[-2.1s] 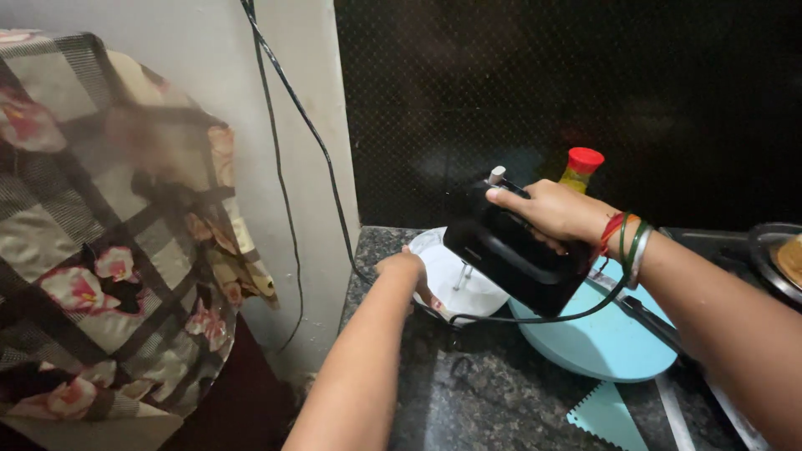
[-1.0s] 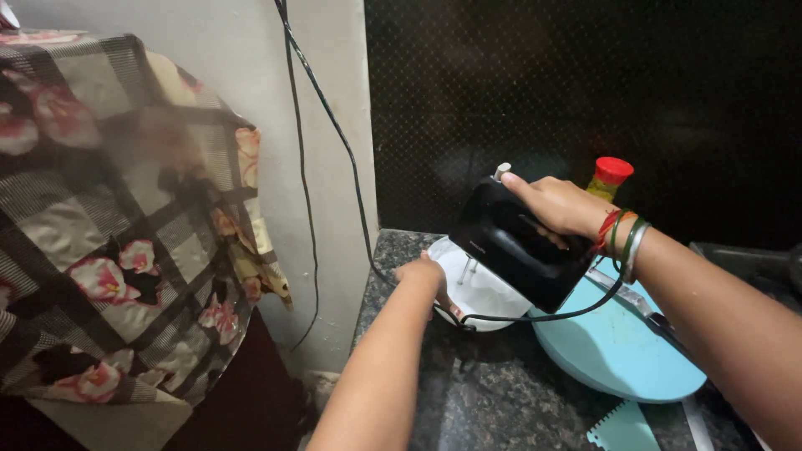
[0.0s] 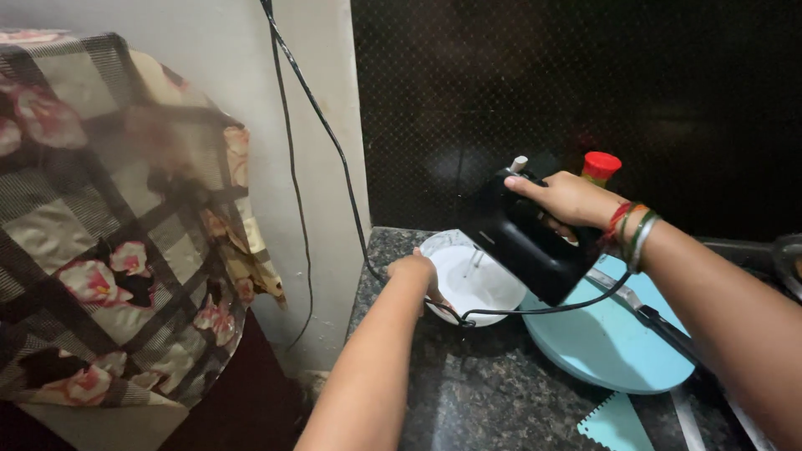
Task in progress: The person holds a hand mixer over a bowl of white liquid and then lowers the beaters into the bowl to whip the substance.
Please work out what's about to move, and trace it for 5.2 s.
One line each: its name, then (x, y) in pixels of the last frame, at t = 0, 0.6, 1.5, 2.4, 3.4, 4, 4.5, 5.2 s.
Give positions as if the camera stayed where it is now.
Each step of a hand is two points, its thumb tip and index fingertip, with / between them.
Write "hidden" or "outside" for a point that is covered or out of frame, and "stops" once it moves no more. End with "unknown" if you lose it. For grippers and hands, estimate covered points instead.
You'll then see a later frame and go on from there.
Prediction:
black electric hand mixer: (529, 238) (525, 250) (514, 243) (527, 238) (543, 246) (516, 247) (537, 245) (515, 247)
right hand: (511, 182)/(551, 222) (503, 198)/(551, 236) (490, 190)/(539, 226) (510, 182)/(548, 222) (539, 177)/(550, 226) (499, 189)/(541, 231) (519, 190)/(557, 227) (493, 194)/(539, 229)

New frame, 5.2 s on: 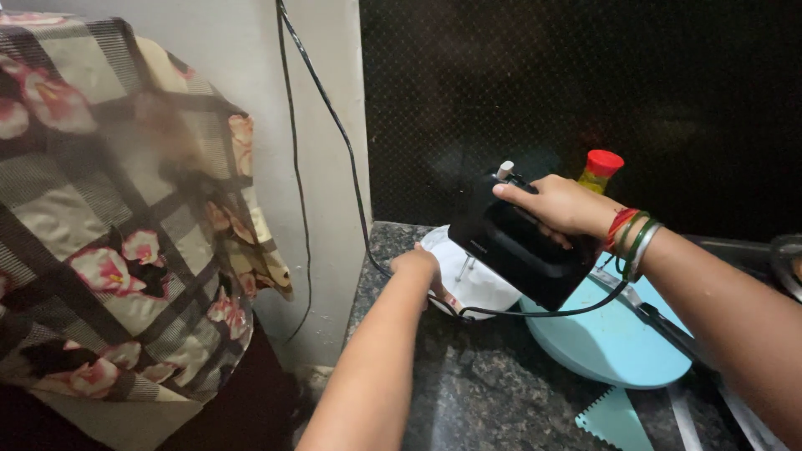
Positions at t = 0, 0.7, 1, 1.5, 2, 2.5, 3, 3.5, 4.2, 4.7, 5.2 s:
black electric hand mixer: (521, 243) (545, 235) (520, 228) (546, 248) (542, 231) (523, 241) (556, 241) (527, 232) (560, 246) (535, 229) (539, 240)
right hand: (500, 189)/(545, 225) (532, 179)/(564, 220) (502, 174)/(539, 213) (528, 193)/(571, 233) (528, 176)/(555, 215) (501, 189)/(549, 228) (541, 186)/(577, 229) (508, 179)/(543, 217) (545, 190)/(587, 235) (518, 174)/(552, 213) (520, 188)/(565, 229)

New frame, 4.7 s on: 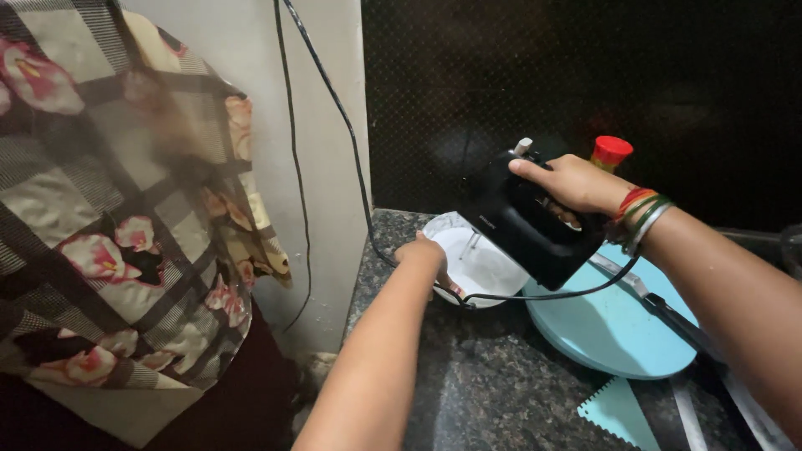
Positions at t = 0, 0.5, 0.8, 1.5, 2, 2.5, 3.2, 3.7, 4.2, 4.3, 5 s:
black electric hand mixer: (533, 222) (537, 233) (546, 227) (532, 233) (552, 227) (526, 229) (549, 231) (522, 233) (551, 242) (551, 237) (525, 237)
left hand: (455, 293)/(417, 229) (455, 296)/(419, 232) (455, 294)/(420, 231) (451, 293)/(417, 231) (454, 293)/(416, 230) (453, 297)/(418, 234) (432, 315)/(400, 254) (441, 299)/(403, 237) stops
right hand: (516, 165)/(550, 206) (517, 180)/(563, 222) (531, 170)/(566, 211) (511, 178)/(563, 222) (540, 170)/(575, 217) (506, 175)/(556, 218) (536, 174)/(574, 219) (502, 179)/(545, 220) (537, 185)/(574, 227) (538, 179)/(577, 224) (505, 183)/(552, 224)

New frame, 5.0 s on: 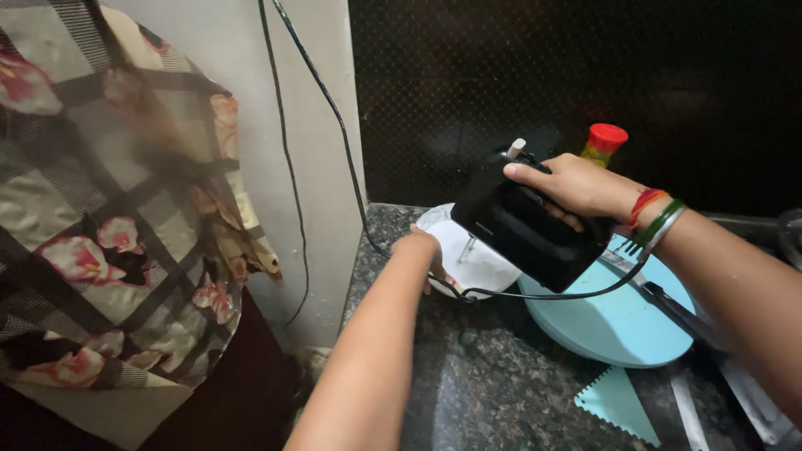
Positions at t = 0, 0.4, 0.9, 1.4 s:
black electric hand mixer: (530, 224) (558, 225) (526, 217) (539, 216)
left hand: (451, 285)/(411, 222) (448, 283)/(412, 225) (447, 287)/(409, 226) (435, 280)/(410, 230)
right hand: (511, 170)/(557, 211) (545, 167)/(588, 213) (509, 161)/(547, 203) (526, 160)/(549, 197)

